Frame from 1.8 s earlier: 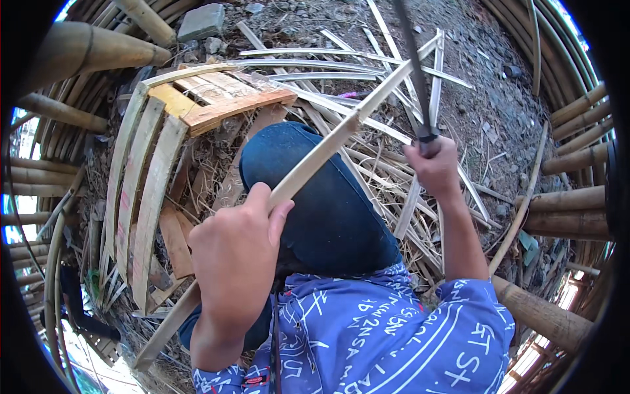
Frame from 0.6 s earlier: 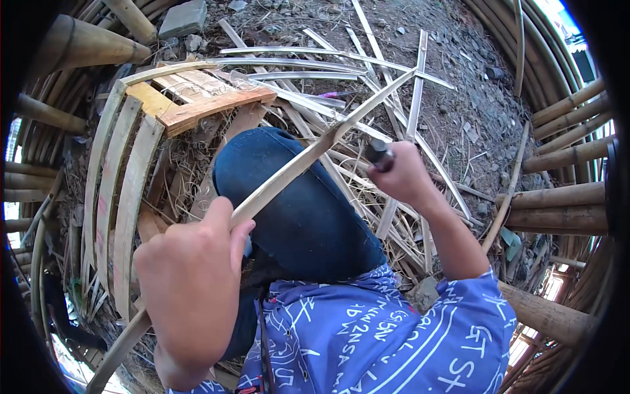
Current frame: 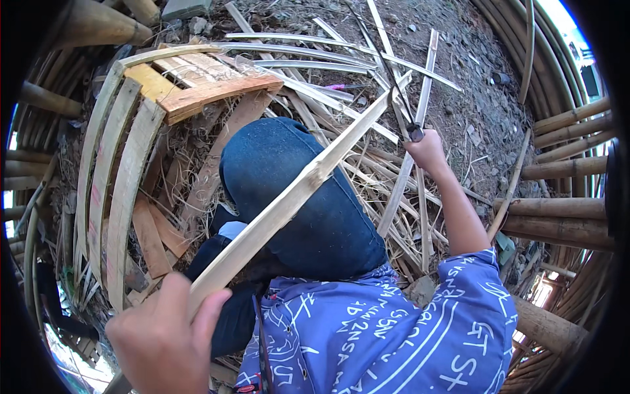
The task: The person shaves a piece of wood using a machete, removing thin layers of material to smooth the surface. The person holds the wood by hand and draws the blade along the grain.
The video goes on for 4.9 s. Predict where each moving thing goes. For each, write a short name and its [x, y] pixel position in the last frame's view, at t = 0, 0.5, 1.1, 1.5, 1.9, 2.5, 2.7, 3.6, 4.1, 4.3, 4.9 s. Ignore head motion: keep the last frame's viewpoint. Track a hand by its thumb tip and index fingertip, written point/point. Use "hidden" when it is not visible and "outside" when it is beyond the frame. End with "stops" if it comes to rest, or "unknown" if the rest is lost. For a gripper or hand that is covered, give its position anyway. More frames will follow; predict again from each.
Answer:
pale bamboo strip: [276, 215] [275, 224] [268, 230] [280, 192] [276, 208] [277, 186] [272, 194] [270, 167] [220, 183] [230, 180] [230, 182]
machete: [387, 71] [390, 64] [423, 69] [241, 91] [221, 85] [378, 52] [408, 55] [431, 68] [437, 74] [451, 82] [424, 73]
left hand: [217, 299]/[183, 306] [152, 372]/[133, 374] [158, 353]/[147, 347] [211, 280]/[204, 285] [221, 286]/[211, 291] [184, 330]/[177, 328] [157, 354]/[158, 350] [153, 315]/[121, 267] [322, 316]/[313, 277] [322, 318]/[316, 283] [215, 342]/[201, 312]
right hand: [407, 140]/[413, 145] [410, 126]/[415, 131] [402, 137]/[408, 148] [352, 200]/[357, 198] [362, 166]/[365, 164] [398, 106]/[403, 110] [413, 102]/[418, 106] [385, 65]/[385, 75] [386, 64]/[385, 70] [391, 69]/[390, 72] [366, 71]/[367, 74]

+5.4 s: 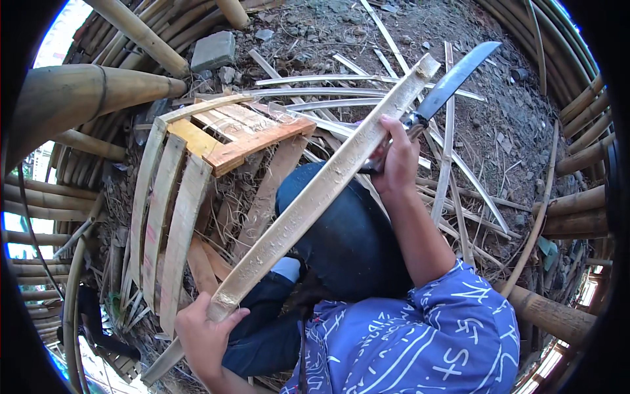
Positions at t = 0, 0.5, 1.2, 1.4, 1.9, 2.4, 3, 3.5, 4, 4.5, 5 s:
pale bamboo strip: [300, 215] [285, 189] [313, 207] [310, 212] [298, 214] [279, 210] [275, 215] [295, 215] [298, 228] [316, 225] [314, 234]
machete: [440, 94] [437, 76] [288, 121] [306, 112] [373, 75] [354, 80] [359, 93] [274, 137] [322, 92] [364, 108] [284, 151]
left hand: [248, 311]/[213, 308] [261, 292]/[231, 299] [274, 300]/[234, 299] [270, 305]/[227, 302] [250, 315]/[206, 313] [223, 321]/[183, 315] [216, 331]/[180, 323] [292, 279]/[243, 276] [304, 275]/[257, 283] [310, 268]/[269, 272] [318, 259]/[279, 263]
right hand: [385, 114]/[381, 120] [390, 156]/[398, 162] [395, 185]/[393, 173] [404, 176]/[403, 167] [425, 146]/[427, 144] [421, 137]/[422, 134] [423, 151]/[428, 150] [375, 197]/[376, 188] [400, 161]/[401, 158] [391, 172]/[400, 193] [359, 233]/[383, 233]

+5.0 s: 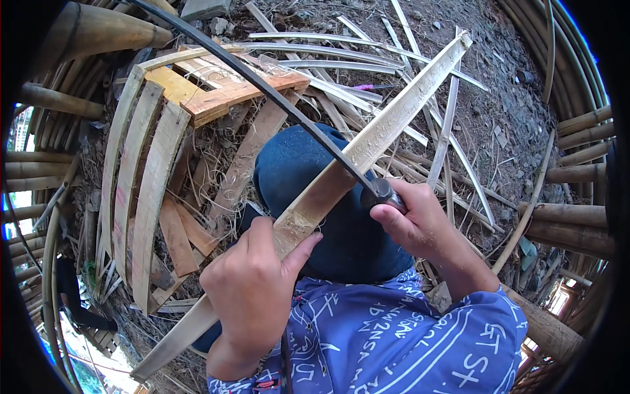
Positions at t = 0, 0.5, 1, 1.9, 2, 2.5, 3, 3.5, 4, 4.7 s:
pale bamboo strip: [311, 205] [309, 209] [313, 206] [312, 203] [307, 195] [271, 205] [265, 199] [221, 185] [230, 161] [246, 235]
machete: [281, 101] [347, 87] [356, 102] [426, 80] [426, 89] [397, 42] [334, 42] [323, 48] [361, 60] [396, 139]
left hand: [314, 236]/[266, 239] [305, 248]/[260, 247] [304, 247]/[258, 249] [263, 290]/[217, 291] [251, 291]/[207, 292] [212, 314]/[171, 311] [215, 296]/[183, 304] [182, 301]/[156, 301] [176, 313]/[149, 303] [183, 352]/[150, 350]
right hand: [365, 208]/[387, 210] [389, 164]/[400, 162] [394, 172]/[401, 185] [434, 125]/[431, 142] [432, 126]/[430, 141] [422, 105]/[422, 118] [381, 145]/[380, 163] [376, 129]/[386, 125] [400, 135]/[405, 143] [414, 168]/[409, 173]

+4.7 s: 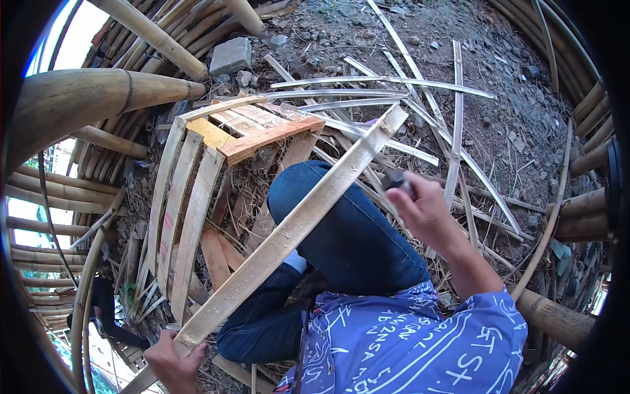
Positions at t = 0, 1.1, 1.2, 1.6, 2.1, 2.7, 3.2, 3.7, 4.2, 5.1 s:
pale bamboo strip: [271, 251] [273, 264] [271, 268] [273, 270] [272, 264] [264, 242] [268, 246] [266, 247] [265, 243] [237, 247]
machete: [379, 160] [334, 136] [383, 121] [394, 124] [336, 139] [337, 121] [339, 133] [329, 130] [329, 119] [443, 110]
left hand: [205, 341]/[176, 339] [188, 354]/[153, 357] [187, 358]/[151, 357] [171, 357]/[139, 351] [172, 361]/[139, 347] [185, 357]/[169, 352] [185, 365]/[165, 358] [189, 367]/[167, 357] [187, 364]/[164, 354] [174, 375]/[158, 373]
right hand: [395, 180]/[398, 188] [395, 194]/[404, 195] [404, 180]/[411, 188] [410, 186]/[418, 196] [397, 207]/[409, 211] [384, 205]/[399, 213] [384, 196]/[403, 207] [381, 194]/[393, 192] [384, 189]/[398, 185] [443, 157]/[441, 177]

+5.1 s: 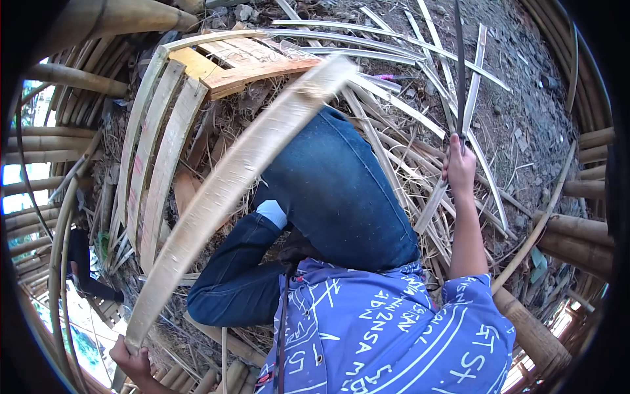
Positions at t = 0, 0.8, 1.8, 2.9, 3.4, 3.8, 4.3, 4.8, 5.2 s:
pale bamboo strip: [212, 199] [256, 228] [170, 173] [202, 210] [254, 248] [255, 240] [168, 197] [197, 198] [258, 222]
machete: [461, 84] [349, 84] [435, 92] [355, 81] [353, 96] [351, 96] [411, 113] [446, 93] [368, 87]
left hand: [147, 350]/[131, 346] [141, 345]/[118, 349] [106, 343]/[101, 347] [127, 368]/[96, 366] [129, 370]/[98, 366] [128, 370]/[98, 367] [120, 369]/[93, 370] [127, 361]/[124, 364] [150, 369]/[138, 363]
right hand: [452, 132]/[444, 151] [396, 161]/[409, 176] [447, 151]/[450, 172] [387, 147]/[401, 177] [394, 168]/[405, 189] [390, 163]/[406, 179] [428, 157]/[429, 183] [440, 158]/[417, 165] [387, 158]/[391, 178]

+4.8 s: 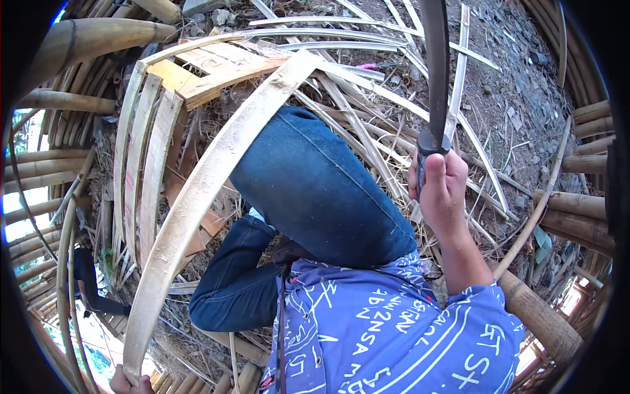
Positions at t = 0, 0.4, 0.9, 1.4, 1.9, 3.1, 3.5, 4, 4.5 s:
pale bamboo strip: [192, 202] [253, 223] [258, 219] [252, 211] [251, 206] [230, 208] [261, 228] [224, 222] [184, 214]
machete: [438, 79] [354, 77] [392, 67] [405, 77] [365, 78] [355, 63] [362, 69] [360, 72] [401, 96]
left hand: [134, 368]/[131, 371] [155, 375]/[144, 369] [144, 370]/[145, 367] [154, 365]/[150, 361] [158, 366]/[151, 361] [155, 357]/[128, 359] [159, 370]/[123, 361] unknown
right hand: [434, 150]/[411, 158] [379, 152]/[385, 173] [402, 108]/[402, 130] [418, 141]/[404, 161] [380, 132]/[385, 138] [390, 147]/[400, 150] [385, 146]/[396, 146] [394, 143]/[403, 146] [419, 142]/[424, 147]

